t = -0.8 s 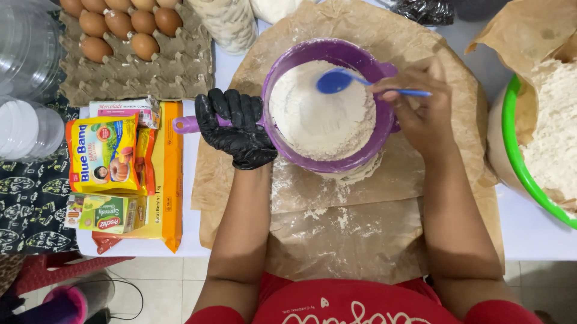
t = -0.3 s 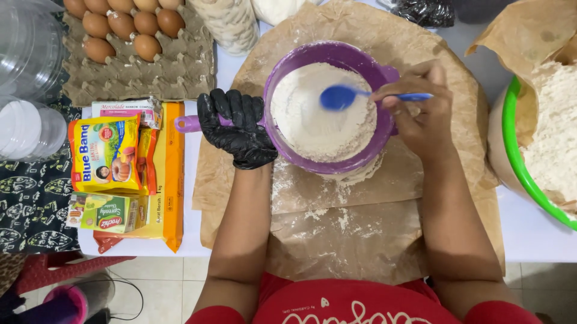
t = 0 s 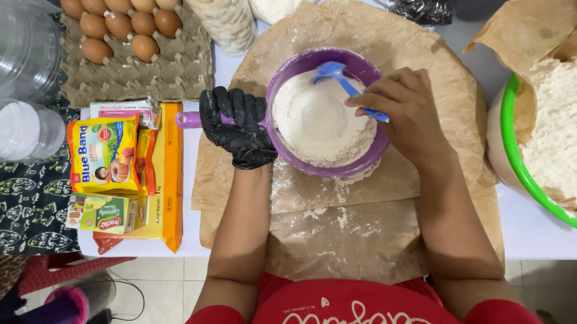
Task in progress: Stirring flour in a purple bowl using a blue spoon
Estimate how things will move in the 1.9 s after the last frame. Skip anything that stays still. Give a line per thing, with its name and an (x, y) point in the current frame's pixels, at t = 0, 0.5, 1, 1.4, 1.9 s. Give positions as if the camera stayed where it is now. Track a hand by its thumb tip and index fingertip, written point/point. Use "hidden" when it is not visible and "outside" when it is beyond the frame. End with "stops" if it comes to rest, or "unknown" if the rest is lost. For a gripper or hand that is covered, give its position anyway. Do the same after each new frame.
blue plastic measuring spoon: (349, 89) (352, 131) (342, 96) (360, 65) (369, 82)
purple bowl-shaped sieve with handle: (326, 112) (326, 100) (329, 108) stops
left hand: (207, 93)/(227, 116) (183, 132)/(222, 126) (207, 120)/(229, 125) (204, 97)/(226, 119) (206, 98)/(226, 119)
right hand: (355, 106)/(350, 104) (346, 127)/(351, 137) (362, 77)/(345, 93) (371, 83)/(362, 75) (392, 76)/(380, 80)

